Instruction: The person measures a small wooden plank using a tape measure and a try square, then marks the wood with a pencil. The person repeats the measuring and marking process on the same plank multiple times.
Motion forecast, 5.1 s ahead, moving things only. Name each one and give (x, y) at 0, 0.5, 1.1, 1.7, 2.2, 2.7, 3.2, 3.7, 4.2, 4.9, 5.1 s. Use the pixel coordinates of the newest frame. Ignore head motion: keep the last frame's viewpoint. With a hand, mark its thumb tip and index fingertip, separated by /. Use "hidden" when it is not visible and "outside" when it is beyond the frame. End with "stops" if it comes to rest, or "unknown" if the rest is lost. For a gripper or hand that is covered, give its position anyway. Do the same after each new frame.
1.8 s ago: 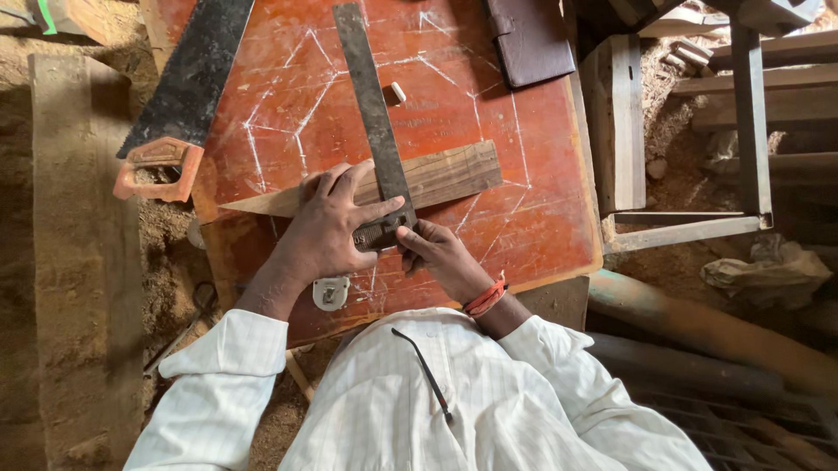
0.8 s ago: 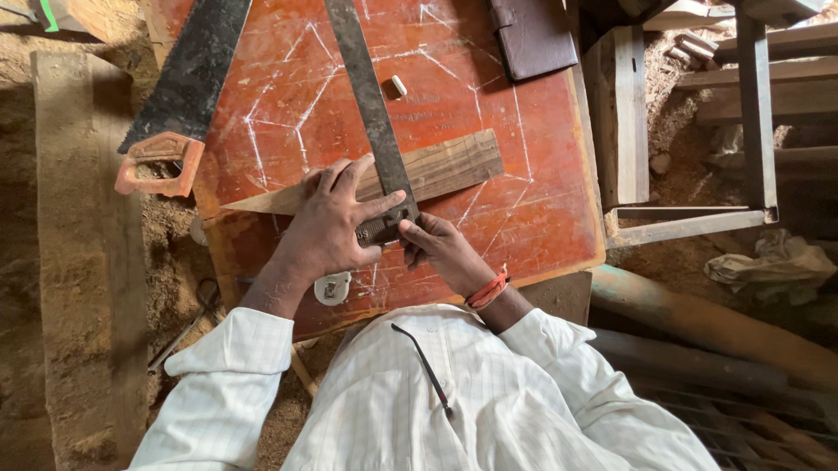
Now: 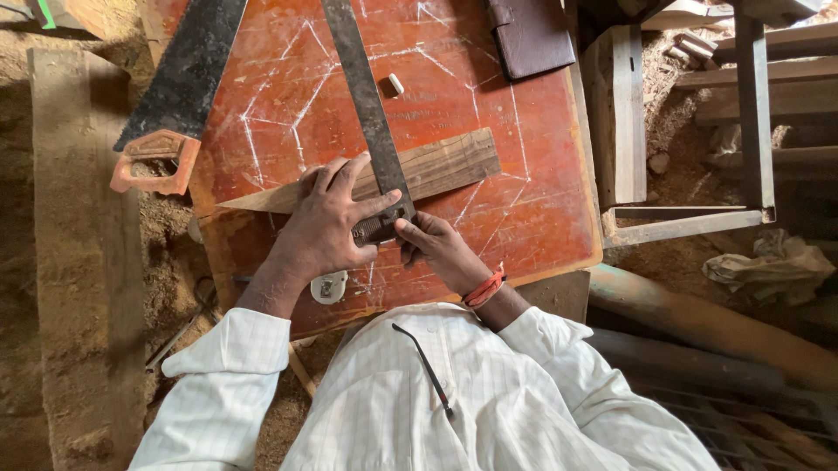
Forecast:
tapered wooden plank: (382, 174) (375, 173) (375, 173) (375, 173) (375, 173) (375, 173) (383, 180) (428, 194) stops
metal try square: (375, 133) (368, 132) (367, 132) (370, 130) (370, 132) (503, 205) (576, 221) (470, 201) (456, 167) stops
short pencil: hidden (456, 199) hidden hidden (461, 242) hidden hidden hidden hidden hidden hidden
left hand: (371, 249)/(397, 200) (371, 247)/(393, 195) (369, 247)/(392, 196) (370, 247)/(394, 193) (372, 239)/(394, 190) (434, 287)/(460, 258) (371, 204)/(374, 161) (439, 237)/(437, 205) (428, 260)/(469, 214) (423, 264)/(467, 222) (423, 263)/(467, 223)
right hand: (401, 221)/(398, 235) (455, 205)/(453, 197) (409, 174)/(404, 166) (418, 185)/(410, 177) (477, 243)/(468, 239) (459, 287)/(445, 264) (577, 302)/(556, 289) (492, 268)/(474, 263) (467, 233)/(450, 233) stops

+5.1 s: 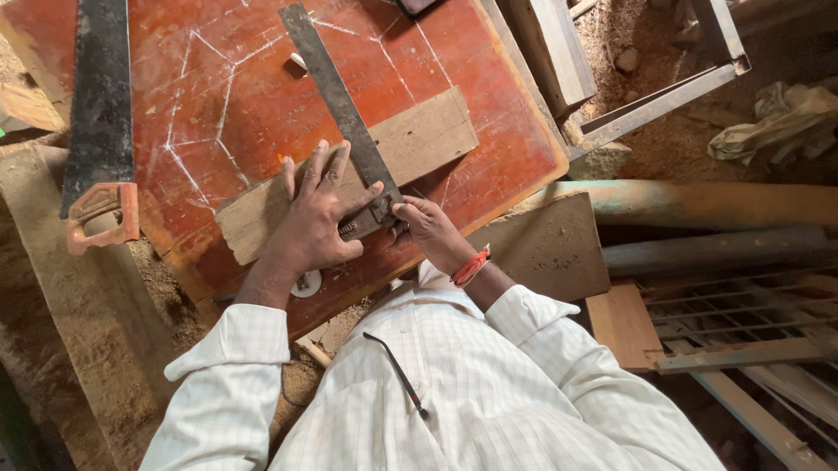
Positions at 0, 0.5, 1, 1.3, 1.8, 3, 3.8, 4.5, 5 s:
metal try square: (356, 137) (355, 136) (352, 138) (353, 137) (354, 138) (341, 131) (360, 135) (339, 131) (338, 130)
short pencil: hidden hidden hidden hidden (420, 195) (367, 141) (499, 238) (449, 190) (409, 196)
right hand: (396, 204)/(384, 213) (395, 204)/(383, 214) (395, 205)/(383, 215) (396, 206)/(384, 216) (397, 208)/(385, 216) (370, 138)/(364, 126) (497, 242)/(491, 226) (458, 202)/(452, 190) (420, 205)/(413, 191)

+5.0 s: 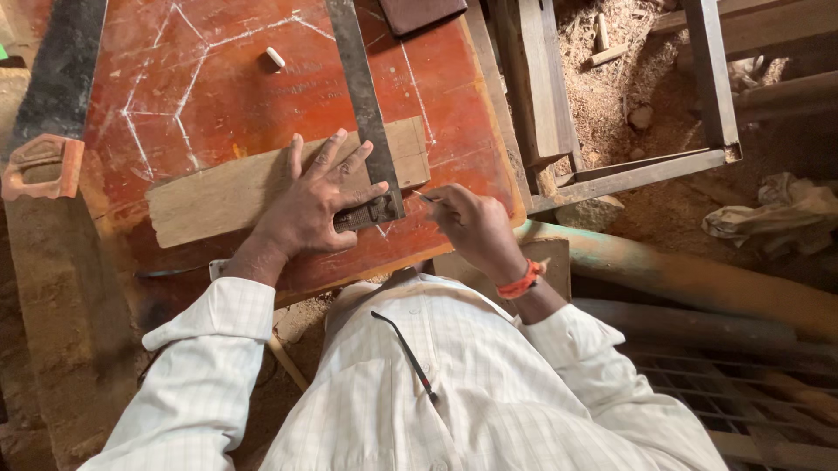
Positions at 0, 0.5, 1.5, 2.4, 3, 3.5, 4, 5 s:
metal try square: (367, 123) (367, 124) (284, 182) (340, 134) stops
short pencil: (426, 198) (393, 137) (489, 225) (418, 268) (380, 224) (379, 226) (381, 226) (383, 199)
left hand: (352, 237)/(386, 196) (350, 245)/(382, 199) (260, 252)/(273, 209) (341, 249)/(368, 193) (340, 251)/(371, 196) (343, 250)/(372, 196) (343, 251)/(373, 195) (347, 244)/(372, 195)
right hand: (435, 208)/(430, 194) (393, 139)/(397, 141) (494, 236)/(489, 225) (426, 276)/(420, 266) (397, 233)/(387, 225) (396, 234)/(386, 226) (398, 235)/(389, 226) (388, 210)/(389, 202)

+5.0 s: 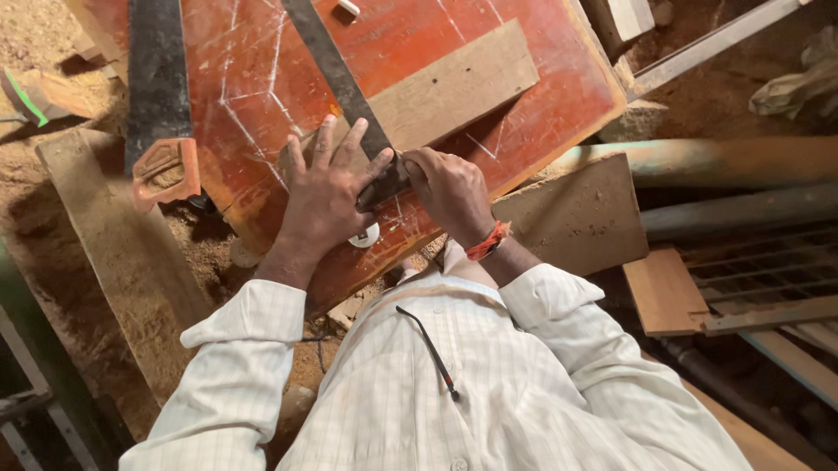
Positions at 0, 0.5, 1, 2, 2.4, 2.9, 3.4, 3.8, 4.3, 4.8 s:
tapered wooden plank: (414, 109) (414, 109) (414, 109) (327, 156) (331, 159) (339, 158) stops
metal try square: (350, 99) (343, 104) (339, 113) (530, 40) (538, 17) (532, 20) (540, 33) stops
white tape measure: (365, 234) (365, 234) (365, 234) (365, 234) (365, 234) (338, 246) (311, 258) (245, 281) (271, 88) (255, 99)
short pencil: (401, 157) (444, 184) (485, 209) (563, 90) (592, 48) (545, 56) (495, 64) (503, 71) (554, 158) (549, 132)
left hand: (376, 213)/(390, 156) (374, 225)/(391, 160) (364, 216)/(369, 162) (355, 210)/(290, 126) (353, 197)/(298, 120) (350, 190)/(304, 113) (329, 258)/(296, 248) (252, 276)/(232, 272) (301, 88)/(263, 86) (249, 84)/(218, 67)
right hand: (408, 167)/(408, 158) (384, 120)/(386, 121) (499, 213)/(484, 206) (539, 99)/(573, 81) (543, 83)/(572, 56) (535, 90)/(564, 48) (478, 144)/(480, 67) (486, 122)/(486, 75) (544, 175)/(542, 150) (536, 163)/(534, 133)

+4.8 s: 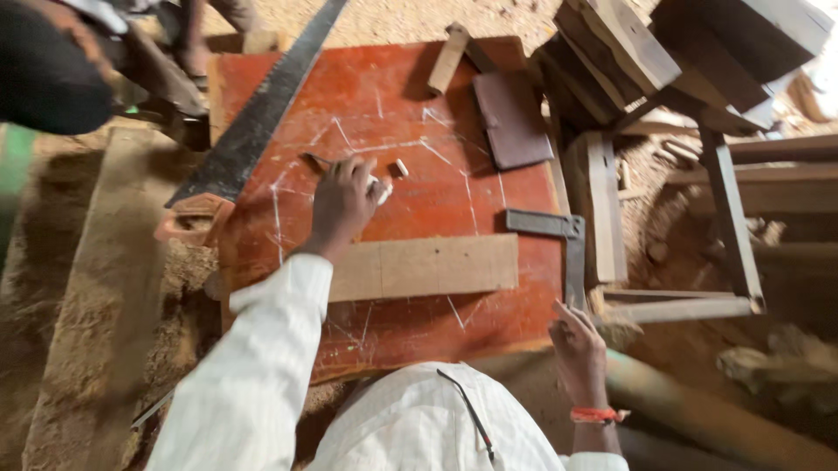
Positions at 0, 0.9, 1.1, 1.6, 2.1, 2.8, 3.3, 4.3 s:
tapered wooden plank: (403, 268) (403, 266) (406, 266) (407, 281) (261, 244) (280, 255) (322, 249) (355, 279)
white tape measure: (380, 190) (385, 183) (385, 183) (385, 183) (385, 183) (406, 175) (437, 263) (437, 263)
short pencil: (568, 309) (509, 220) (510, 242) (514, 298) (464, 302) (530, 177) (568, 106) (443, 163)
brown leather phone case: (513, 119) (513, 119) (513, 119) (513, 119) (513, 119) (513, 119) (526, 98) (521, 274)
left hand: (386, 180)/(372, 160) (419, 320)/(423, 329) (388, 307)/(408, 307) (415, 308)/(414, 297) (257, 285)/(209, 267) (283, 277)/(239, 255) (326, 271)/(280, 234) (345, 322)/(306, 275)
right hand: (551, 328)/(556, 304) (496, 291)/(506, 222) (481, 310)/(505, 248) (461, 362)/(500, 303) (456, 345)/(454, 306) (377, 209)/(380, 194) (498, 146)/(567, 101) (449, 184)/(440, 170)

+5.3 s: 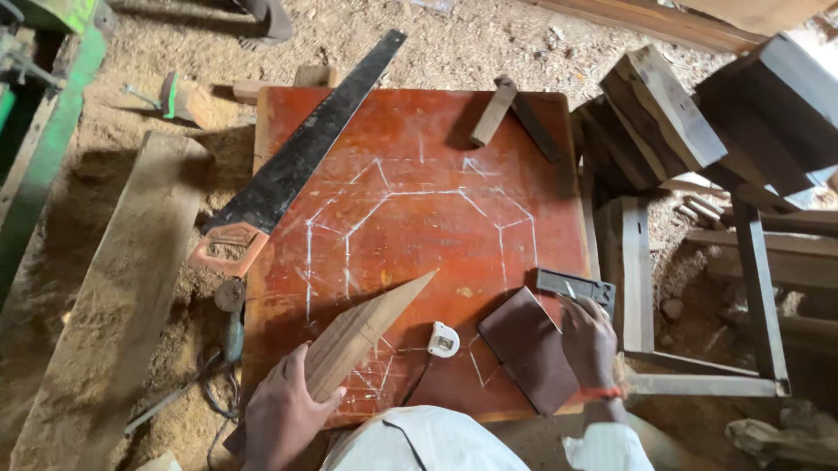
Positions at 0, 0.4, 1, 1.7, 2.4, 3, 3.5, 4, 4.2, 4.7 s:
tapered wooden plank: (346, 347) (398, 300) (416, 270) (413, 264) stops
white tape measure: (443, 340) (443, 340) (443, 340) (443, 340) (443, 340) (452, 338) (422, 327) (367, 256) (315, 210) (320, 184)
short pencil: (571, 292) (569, 236) (538, 204) (570, 334) (559, 370) (532, 323) hidden hidden hidden hidden
brown leather phone case: (530, 351) (530, 351) (530, 351) (525, 328) (516, 356) (515, 371) (507, 374) stops
left hand: (341, 392)/(302, 341) (382, 335)/(380, 277) (412, 298)/(410, 242) (340, 361)/(350, 357) (390, 409)/(398, 397) (456, 350)/(453, 325) (437, 337)/(398, 263) (388, 273)/(377, 202) (334, 212)/(330, 202) (326, 182)/(321, 183)
right hand: (563, 307)/(559, 297) (554, 252)/(554, 243) (528, 221)/(530, 214) (519, 371)/(568, 322) (510, 395)/(554, 359) (522, 350)/(519, 322) (443, 314)/(434, 309) (397, 262)/(402, 263) (420, 196)/(424, 199) (402, 167)/(405, 171)

